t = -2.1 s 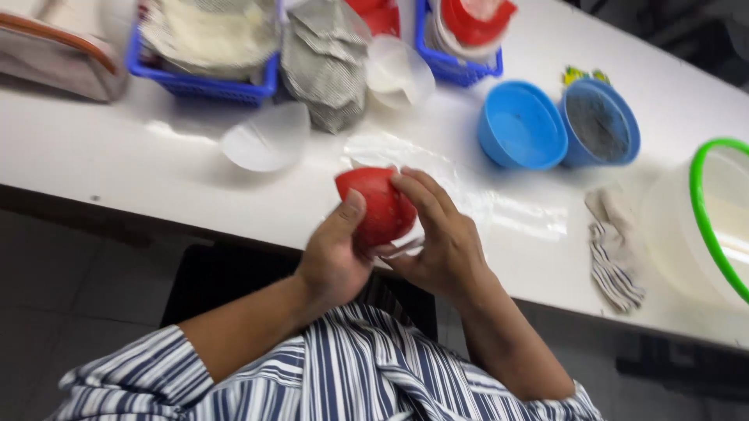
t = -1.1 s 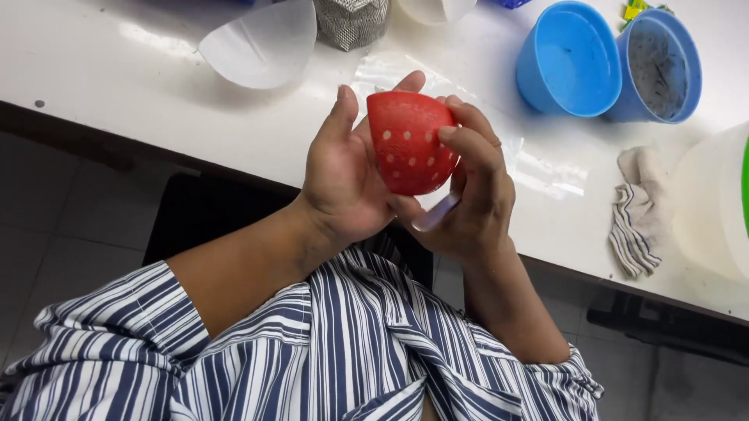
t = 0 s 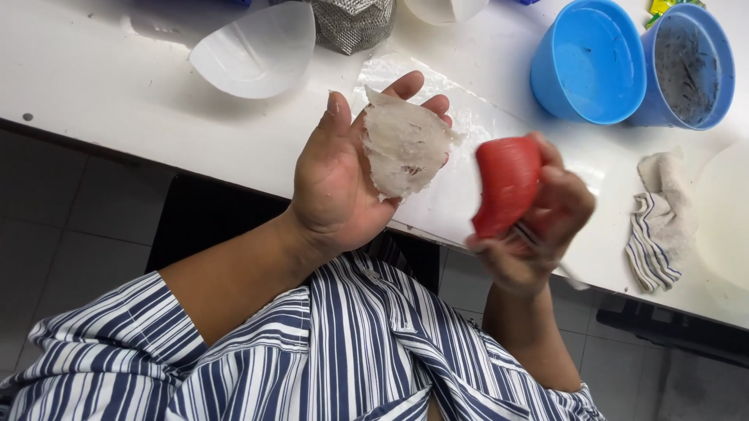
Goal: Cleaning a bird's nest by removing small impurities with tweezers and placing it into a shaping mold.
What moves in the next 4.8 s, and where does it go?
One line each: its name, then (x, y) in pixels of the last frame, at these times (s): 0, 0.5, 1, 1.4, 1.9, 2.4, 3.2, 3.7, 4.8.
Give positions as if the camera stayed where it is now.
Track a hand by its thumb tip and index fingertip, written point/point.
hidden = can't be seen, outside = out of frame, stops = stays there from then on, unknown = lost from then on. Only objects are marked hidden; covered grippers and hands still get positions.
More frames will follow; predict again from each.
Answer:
red perforated shaping mold: (506, 185) (421, 175) (439, 243) (419, 225) (409, 217) (395, 156) outside outside outside
cup-shaped white bird's nest piece: (404, 145) (414, 122) (466, 307) (434, 238) (414, 230) (406, 153) outside outside outside
metal tweezers: (550, 260) (469, 244) (565, 215) (538, 219) (491, 212) (479, 154) hidden hidden outside
left hand: (334, 97)/(416, 81) (373, 143)/(445, 110) (447, 279)/(503, 286) (414, 314)/(420, 146) (401, 241)/(422, 163) (387, 182)/(392, 99) (304, 108)/(385, 115) (313, 101)/(382, 105) (269, 141)/(350, 94)
right hand: (471, 245)/(552, 178) (403, 231)/(458, 172) (545, 225)/(470, 166) (456, 221)/(459, 166) (428, 198)/(435, 155) (422, 156)/(421, 139) outside outside outside

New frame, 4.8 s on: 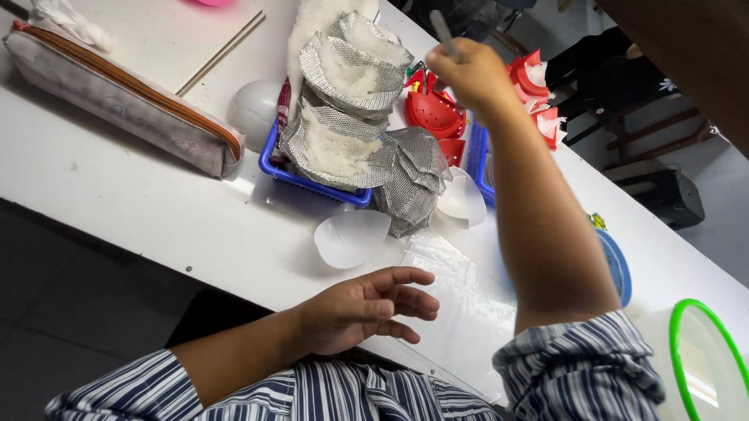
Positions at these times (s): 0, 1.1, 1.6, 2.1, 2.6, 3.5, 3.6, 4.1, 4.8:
metal tweezers: (445, 37) (516, 307) (508, 280) (500, 254) (538, 252) (508, 302) (505, 301) (588, 292) (509, 269)
silver wire mesh tray: (374, 42) (429, 321) (483, 277) (466, 211) (397, 217) stops
flat cream bird's nest piece: (379, 44) (434, 331) (442, 315) (451, 298) stops
left hand: (392, 312)/(428, 280) (423, 320)/(436, 296) (387, 318)/(401, 299) (386, 335)/(391, 324) (392, 342)/(395, 327) (430, 334)/(445, 299) (430, 334)/(445, 298) (432, 333)/(445, 300) (432, 319)/(446, 282)
right hand: (430, 58)/(431, 63) (471, 323)/(468, 300) (501, 308)/(507, 313) (525, 227)/(525, 232) (514, 259)/(523, 225) (483, 298)/(493, 292) (480, 299)/(489, 292) (575, 290)/(581, 281) (478, 269)/(491, 264)

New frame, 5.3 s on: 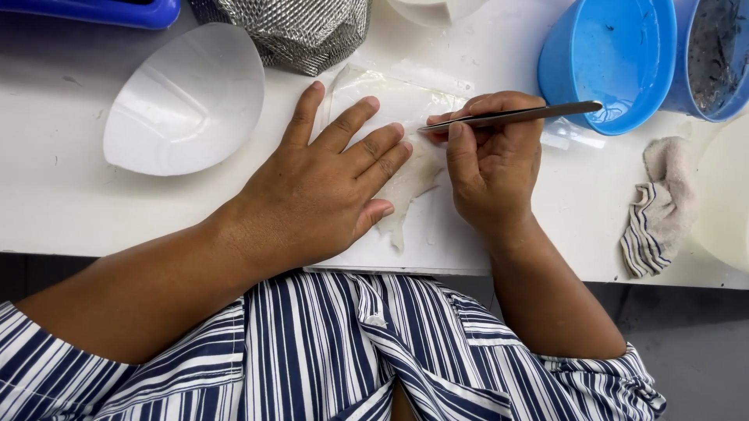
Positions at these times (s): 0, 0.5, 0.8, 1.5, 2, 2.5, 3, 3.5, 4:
metal tweezers: (510, 117) (510, 115) (514, 117) (510, 192) (486, 197) (485, 202) (489, 196) (492, 193) (495, 191)
left hand: (394, 207)/(410, 144) (395, 206)/(411, 143) (395, 206)/(412, 144) (397, 223)/(416, 169) (397, 223)/(417, 167) stops
right hand: (456, 119)/(479, 107) (455, 122)/(477, 107) (461, 120)/(484, 108) (464, 180)/(494, 176) (448, 179)/(469, 175) (448, 179)/(470, 181) (448, 175)/(474, 172) (448, 173)/(476, 170) (448, 173)/(479, 169)

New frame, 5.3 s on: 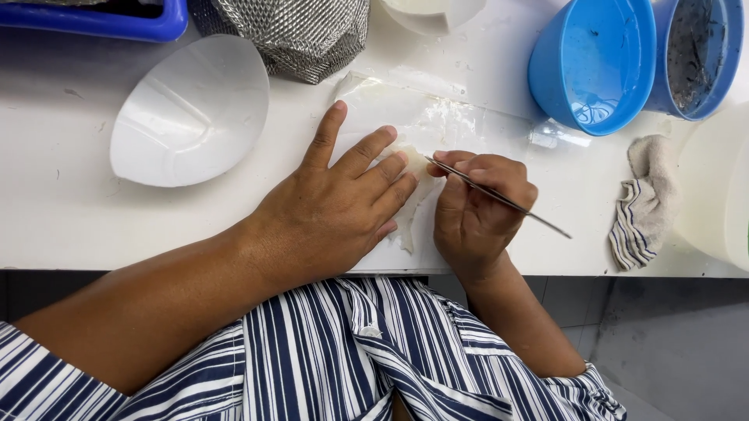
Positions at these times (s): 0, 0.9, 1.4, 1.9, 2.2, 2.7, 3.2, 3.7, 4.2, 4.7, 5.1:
metal tweezers: (497, 196) (494, 191) (489, 184) (499, 181) (507, 190) (573, 208) (629, 198) (517, 191) (505, 195) (513, 198) (504, 197)
left hand: (396, 224)/(412, 177) (397, 224)/(413, 175) (397, 226)/(413, 173) (396, 224)/(410, 176) (397, 225)/(410, 177) (395, 226)/(410, 181) (400, 220)/(407, 203) (401, 241)/(423, 179) stops
right hand: (456, 175)/(482, 174) (450, 173)/(473, 170) (446, 172)/(470, 166) (449, 173)/(474, 164) (456, 173)/(483, 168) (527, 163)/(558, 171) (601, 181)/(612, 175) (466, 177)/(500, 179) (461, 177)/(487, 183) (466, 177)/(494, 185) (463, 176)/(489, 180)

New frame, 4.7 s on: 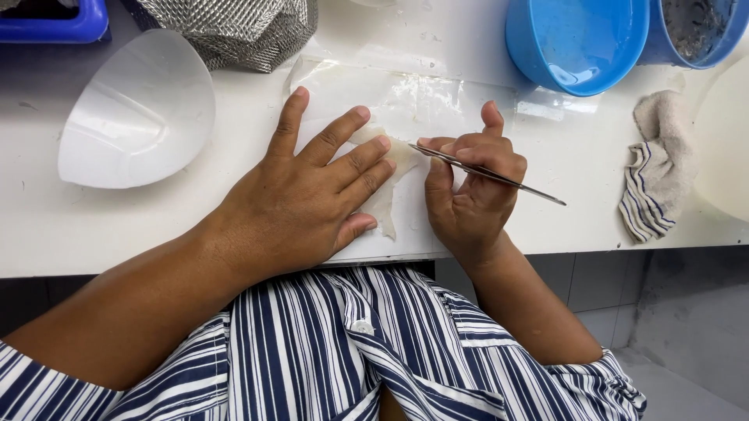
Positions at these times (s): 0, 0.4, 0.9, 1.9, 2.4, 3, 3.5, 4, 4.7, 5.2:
metal tweezers: (487, 173) (478, 173) (549, 185) (440, 221) (438, 219) (437, 227) (443, 226) (439, 226) (611, 242) (524, 288)
left hand: (378, 226)/(392, 164) (380, 225)/(393, 162) (377, 224)/(392, 164) (355, 218)/(355, 215) (354, 216)/(352, 217) (352, 218)/(350, 219) (353, 219)/(350, 220) (352, 219)/(349, 221) (320, 290)/(337, 284) (298, 291)/(312, 308)
right hand: (438, 156)/(464, 161) (436, 155)/(459, 156) (515, 154)/(534, 161) (395, 208)/(414, 210) (396, 208)/(414, 210) (391, 210)/(410, 217) (393, 211)/(412, 217) (393, 211)/(411, 217) (584, 214)/(576, 212) (520, 270)/(501, 249)

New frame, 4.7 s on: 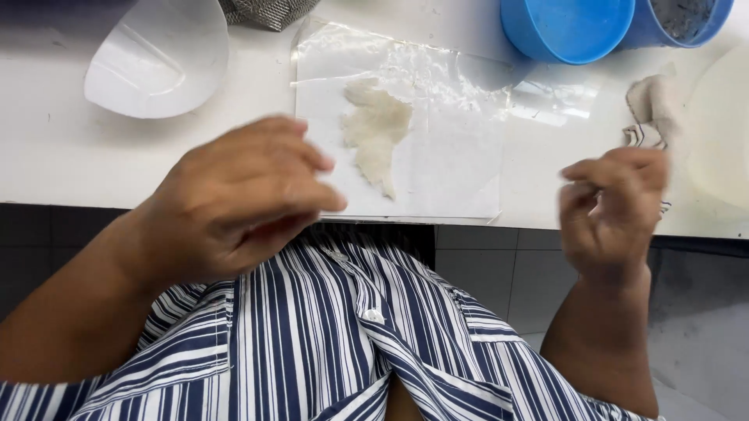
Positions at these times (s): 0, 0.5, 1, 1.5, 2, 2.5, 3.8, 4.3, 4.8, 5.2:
metal tweezers: (603, 201) (521, 257) (472, 337) (497, 286) (580, 186) (520, 182) (620, 122) (518, 184) (515, 210) (486, 216)
flat cream bird's nest piece: (376, 132) (376, 132) (421, 184) (418, 176) (414, 169) stops
glossy white plastic sheet: (400, 126) (403, 141) (403, 179) (449, 151) (357, 145) stops
left hand: (322, 216)/(338, 210) (301, 250)/(313, 271) (377, 235)/(378, 260) (443, 254)/(429, 250) (315, 223)/(298, 155) (426, 220)/(444, 157) (383, 202)/(395, 169) (382, 228)/(398, 195) (399, 210)/(390, 201) (391, 222)/(393, 210)
right hand: (576, 177)/(568, 172) (516, 237)/(499, 220) (457, 268)/(458, 266) (456, 256)/(459, 244) (528, 172)/(536, 169) (477, 172)/(494, 170) (564, 113)/(587, 104) (462, 173)/(494, 172) (455, 202)/(487, 199) (430, 209)/(456, 205)

